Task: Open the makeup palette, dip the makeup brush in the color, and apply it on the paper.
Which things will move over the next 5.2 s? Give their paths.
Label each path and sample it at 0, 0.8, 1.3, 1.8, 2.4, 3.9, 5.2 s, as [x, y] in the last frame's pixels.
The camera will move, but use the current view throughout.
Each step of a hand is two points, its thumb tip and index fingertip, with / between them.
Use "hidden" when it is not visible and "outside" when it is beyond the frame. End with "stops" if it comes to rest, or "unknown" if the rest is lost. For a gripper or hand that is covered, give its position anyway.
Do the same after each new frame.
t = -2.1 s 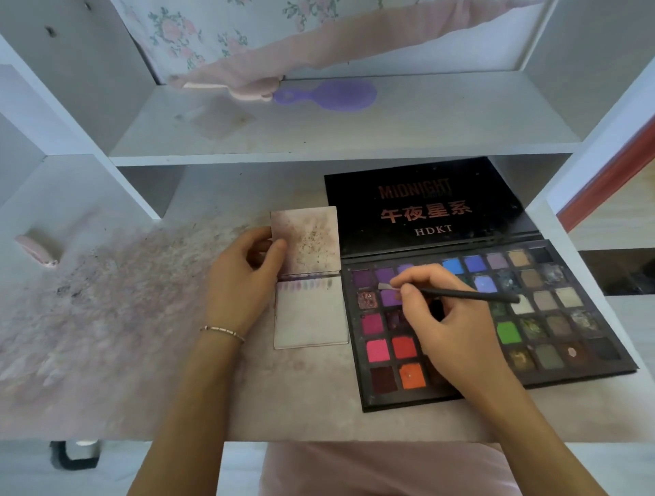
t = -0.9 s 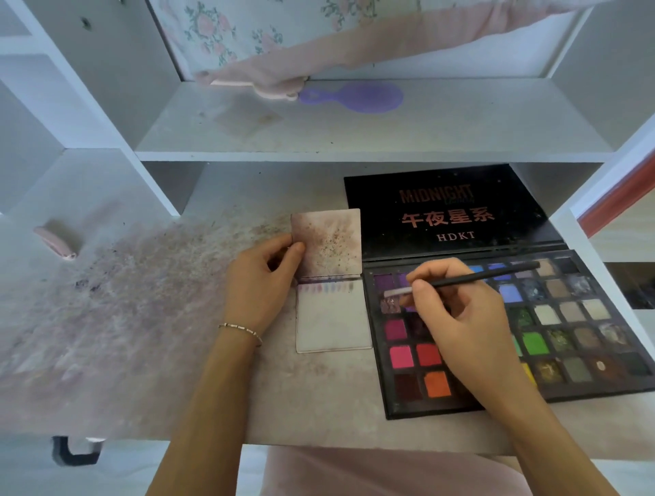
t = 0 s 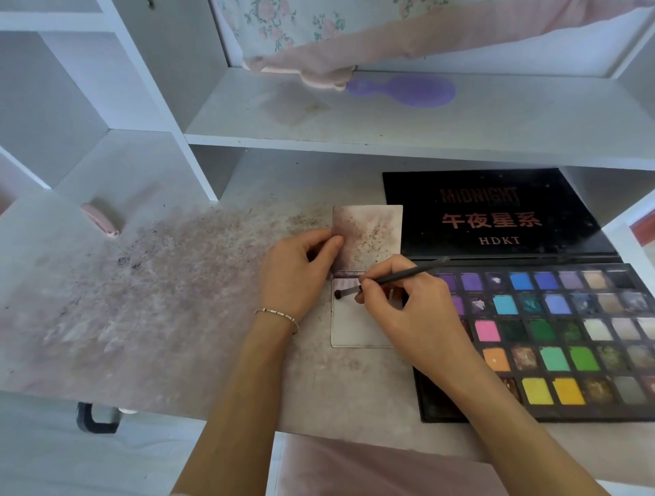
black-handled makeup brush: [393, 277] [392, 277] [391, 275] [494, 259] [546, 293] [419, 281] [399, 281]
right hand: [359, 279]/[360, 286] [359, 280]/[357, 286] [357, 279]/[357, 286] [456, 249]/[440, 249] [494, 292]/[488, 300] [382, 282]/[383, 283] [365, 283]/[367, 286]

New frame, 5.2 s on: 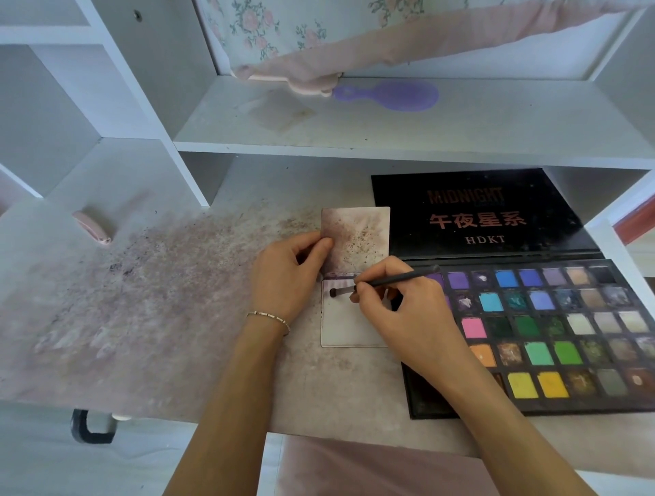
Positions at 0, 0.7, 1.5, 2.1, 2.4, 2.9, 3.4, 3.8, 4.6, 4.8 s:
black-handled makeup brush: [386, 280] [397, 272] [524, 285] [551, 305] [554, 302] [562, 301] [444, 281] [391, 277] stops
right hand: [353, 284]/[354, 286] [363, 272]/[357, 270] [486, 279]/[469, 279] [497, 297]/[490, 309] [498, 297]/[492, 305] [508, 296]/[503, 302] [405, 281]/[395, 287] [361, 280]/[352, 281] stops

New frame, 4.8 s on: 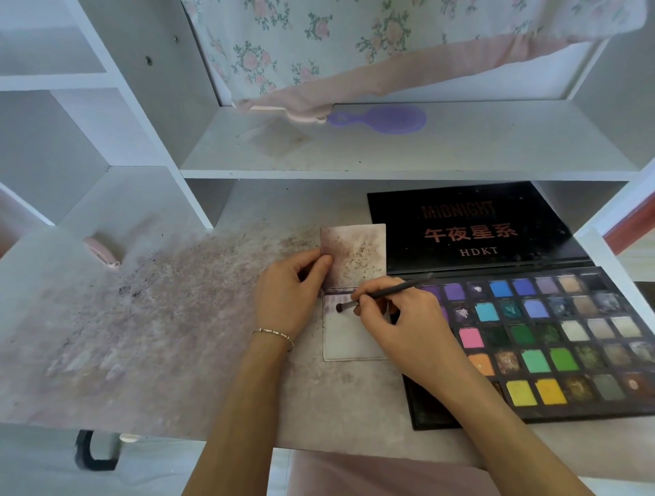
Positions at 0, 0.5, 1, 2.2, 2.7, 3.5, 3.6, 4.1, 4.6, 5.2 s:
black-handled makeup brush: [385, 292] [385, 291] [417, 279] [568, 311] [566, 311] [475, 309] [442, 310] [402, 293] stops
right hand: [357, 296]/[348, 298] [358, 295]/[349, 299] [382, 276]/[371, 268] [516, 308]/[518, 312] [514, 308]/[515, 310] [433, 307]/[431, 312] [412, 304]/[405, 307] [375, 293]/[375, 294] stops

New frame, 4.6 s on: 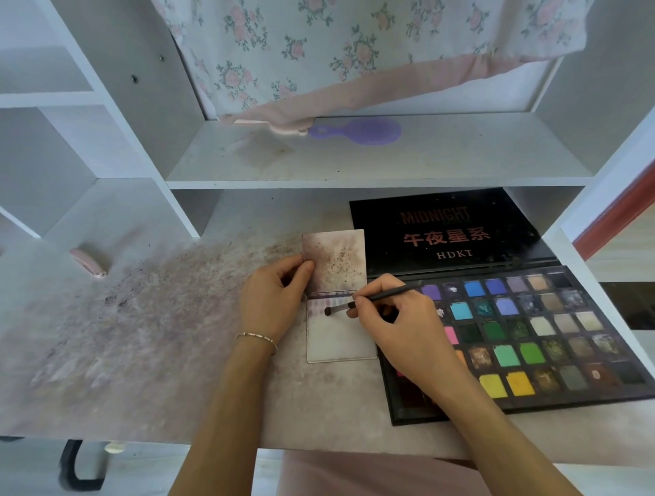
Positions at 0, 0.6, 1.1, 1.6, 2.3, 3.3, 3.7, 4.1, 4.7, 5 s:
black-handled makeup brush: [376, 297] [376, 297] [390, 288] [475, 299] [561, 311] [559, 309] [506, 298] [390, 302] [382, 303] [381, 303]
left hand: [308, 260]/[315, 259] [309, 258]/[315, 256] [308, 259]/[316, 261] [307, 259]/[313, 254] [306, 259]/[311, 255] [307, 260]/[312, 263] [305, 260]/[306, 269] [306, 259]/[313, 260] [308, 258]/[312, 251] [307, 258]/[314, 253]
right hand: [353, 296]/[352, 299] [354, 298]/[353, 300] [365, 286]/[357, 282] [433, 291]/[426, 290] [520, 302]/[506, 302] [513, 302]/[507, 306] [462, 293]/[463, 297] [366, 300]/[364, 303] [356, 303]/[354, 305] [357, 302]/[355, 303]

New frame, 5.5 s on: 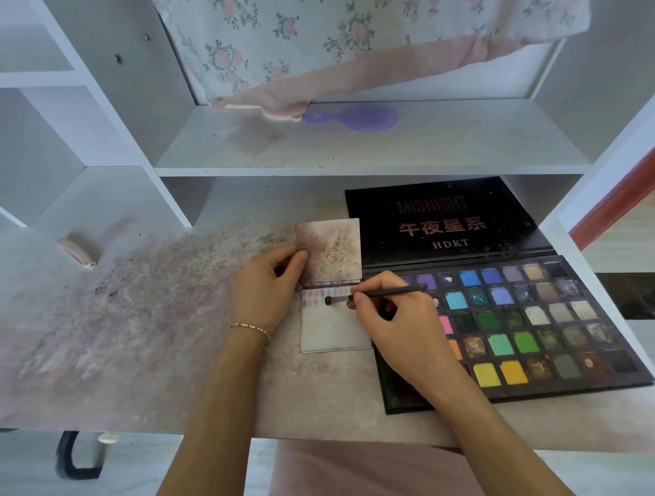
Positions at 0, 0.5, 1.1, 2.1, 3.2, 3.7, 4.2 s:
black-handled makeup brush: [377, 294] [376, 293] [414, 283] [561, 324] [484, 306] [392, 284] [387, 288]
right hand: [352, 293]/[350, 295] [351, 294]/[351, 298] [388, 279]/[376, 264] [521, 307]/[523, 305] [441, 297]/[439, 295] [363, 283]/[362, 286] [359, 287]/[357, 289]

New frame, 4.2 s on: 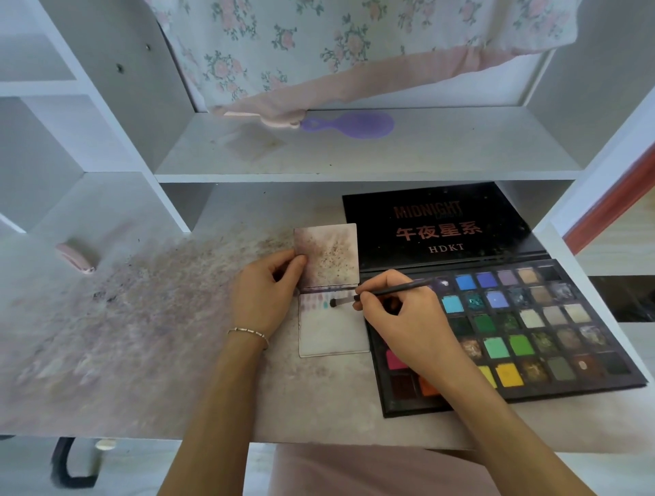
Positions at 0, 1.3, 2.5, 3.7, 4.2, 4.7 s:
black-handled makeup brush: [384, 291] [382, 290] [592, 307] [588, 313] [473, 303] [392, 288]
left hand: [300, 253]/[307, 256] [300, 253]/[306, 248] [300, 255]/[299, 247] [300, 253]/[298, 245] [297, 253]/[298, 249] [300, 253]/[305, 254]
right hand: [356, 291]/[354, 293] [359, 289]/[357, 293] [539, 291]/[542, 286] [544, 303]/[546, 299] [432, 298]/[431, 302] [362, 291]/[360, 292]

